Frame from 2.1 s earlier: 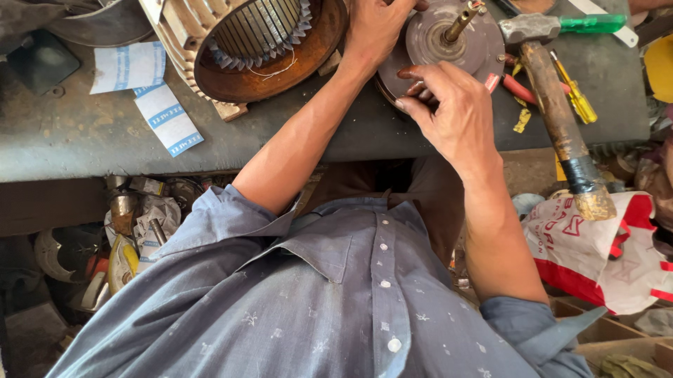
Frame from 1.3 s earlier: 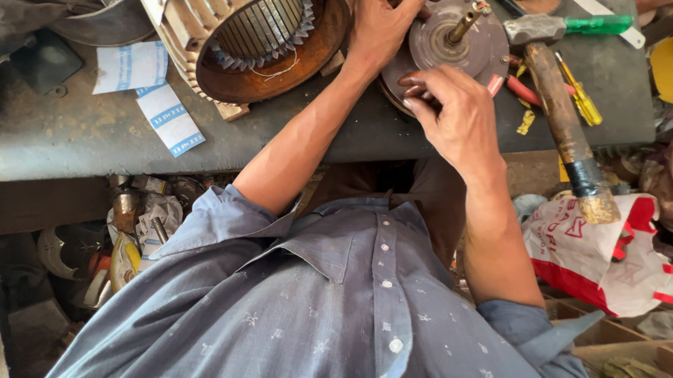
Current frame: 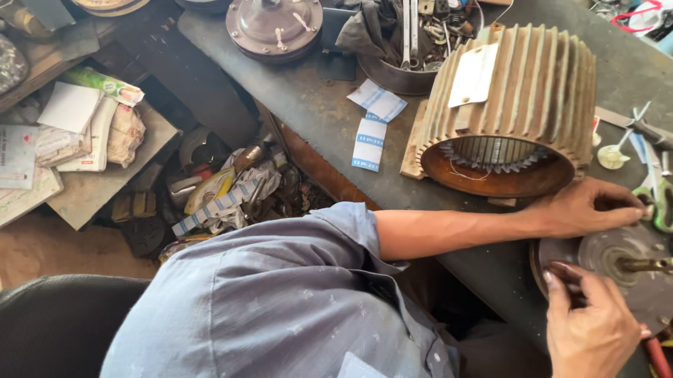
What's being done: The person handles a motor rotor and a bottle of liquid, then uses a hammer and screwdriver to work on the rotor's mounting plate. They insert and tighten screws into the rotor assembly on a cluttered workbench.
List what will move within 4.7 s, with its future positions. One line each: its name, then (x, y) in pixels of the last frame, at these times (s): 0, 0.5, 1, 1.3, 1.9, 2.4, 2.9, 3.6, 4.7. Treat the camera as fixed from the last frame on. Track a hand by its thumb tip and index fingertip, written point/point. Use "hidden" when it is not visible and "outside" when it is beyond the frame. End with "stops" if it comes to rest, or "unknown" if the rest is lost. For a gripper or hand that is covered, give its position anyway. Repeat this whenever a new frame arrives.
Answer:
round brown motor assembly with shaft: (610, 268) (580, 277) (581, 276) (581, 281) (577, 278) (575, 276) (574, 277) (573, 279) (566, 281)
green-handled screwdriver: outside outside outside outside outside outside (665, 345) (649, 329) (664, 327)
left hand: (650, 215)/(649, 212) (589, 225)/(603, 211) (585, 215)/(610, 201) (571, 216)/(606, 201) (604, 264)/(615, 205) (597, 257)/(613, 207) (605, 259)/(607, 219) (603, 262)/(602, 221) (599, 266)/(609, 210)
right hand: (553, 276)/(560, 269) outside outside outside outside outside outside outside outside

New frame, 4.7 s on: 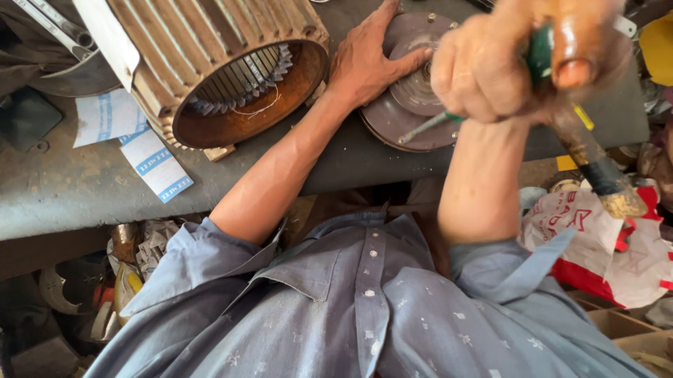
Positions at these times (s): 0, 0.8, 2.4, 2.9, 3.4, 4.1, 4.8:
round brown motor assembly with shaft: (419, 86) (422, 89) (423, 100) stops
green-handled screwdriver: (459, 111) (457, 102) hidden hidden hidden (552, 77) (558, 76)
left hand: (426, 53)/outside (434, 57)/outside (442, 70)/(467, 49) (441, 75)/(463, 55) (440, 80)/(466, 54) (439, 84)/(461, 59) (435, 86)/(459, 59)
right hand: (619, 28)/(544, 72) (563, 82)/(539, 17) unknown

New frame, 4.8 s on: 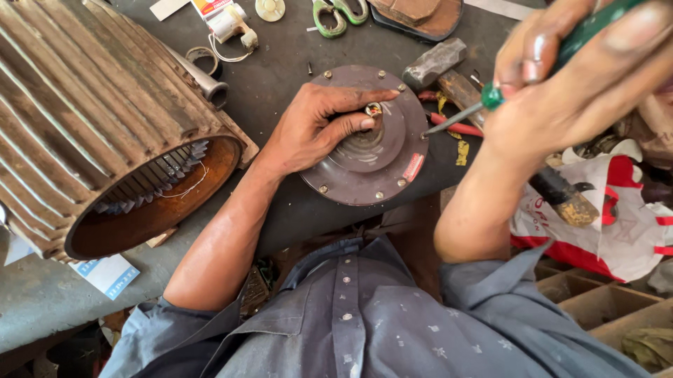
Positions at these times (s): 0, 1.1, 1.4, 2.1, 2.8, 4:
round brown motor assembly with shaft: (362, 136) (363, 140) (361, 140) (361, 138) (361, 137) (357, 150)
green-handled screwdriver: (492, 98) (474, 96) (476, 101) (484, 102) (488, 100) (425, 81)
left hand: (372, 123)/(390, 93) (388, 130)/(372, 43) (380, 129)/(388, 54) (377, 126)/(392, 88) (379, 129)/(392, 94) (375, 138)/(377, 23)
right hand: (637, 64)/(579, 51) (636, 39)/(546, 73) (638, 44)/(573, 59) (644, 48)/(556, 71) (620, 70)/(568, 17) (407, 90)/(411, 61)

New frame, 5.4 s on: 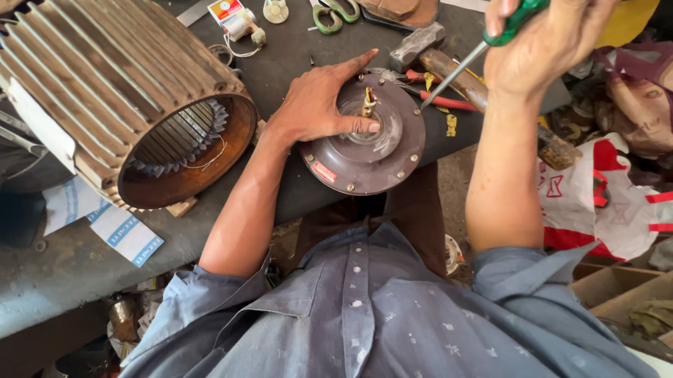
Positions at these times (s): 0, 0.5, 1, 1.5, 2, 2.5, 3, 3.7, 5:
green-handled screwdriver: (496, 35) (496, 44) (494, 45) (469, 63) (460, 63) (465, 49) (469, 54) (472, 64) (480, 34)
left hand: (376, 135)/(371, 45) (378, 138)/(373, 47) (379, 137)/(374, 45) (378, 136)/(371, 47) (377, 137)/(370, 48) (376, 135)/(371, 45) (377, 133)/(372, 44) (379, 134)/(371, 43) (381, 107)/(402, 70)
right hand: outside outside outside (564, 9)/(518, 30) outside/(525, 10) outside outside outside/(553, 1) outside

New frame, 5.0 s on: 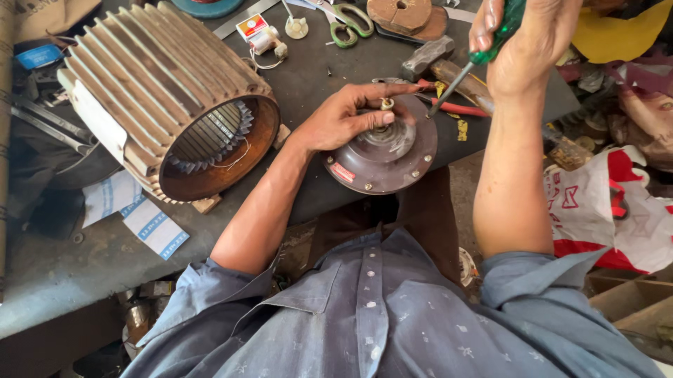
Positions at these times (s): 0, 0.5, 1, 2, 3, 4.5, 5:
green-handled screwdriver: (483, 54) (491, 45) (499, 38) (543, 80) (423, 82) (397, 89) (397, 89)
left hand: (393, 119)/(412, 86) (398, 114)/(412, 68) (405, 115)/(401, 39) (385, 134)/(411, 85) (378, 131)/(406, 82) (376, 162)/(319, 84) (366, 188)/(348, 101)

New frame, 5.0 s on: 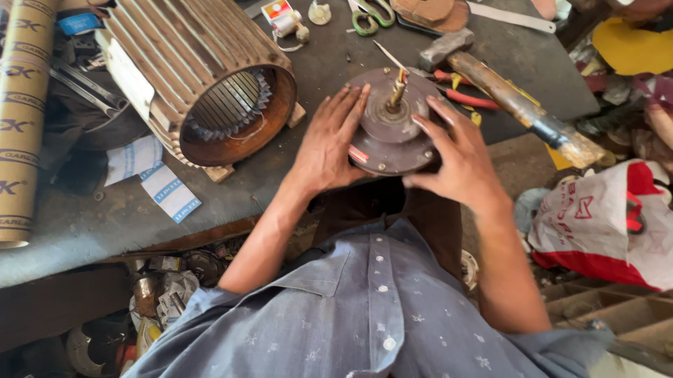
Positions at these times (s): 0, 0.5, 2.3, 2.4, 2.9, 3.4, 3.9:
round brown motor assembly with shaft: (392, 122) (401, 113) (411, 53) (410, 60) (397, 126) (393, 139) (393, 144)
wooden-handled hammer: (511, 99) (511, 99) (466, 142) (485, 163) (545, 103) (534, 108) (534, 108)
left hand: (375, 177)/(364, 88) (397, 140)/(368, 53) (445, 16)/outside (435, 18)/(416, 4) (375, 119)/(375, 78) (379, 150)/(372, 112) (386, 157)/(381, 120)
right hand: (414, 178)/(420, 115) (399, 140)/(431, 86) (446, 155)/(465, 122) (465, 165)/(490, 136) (525, 107)/(547, 84) (405, 93)/(399, 79) (417, 100)/(401, 71)

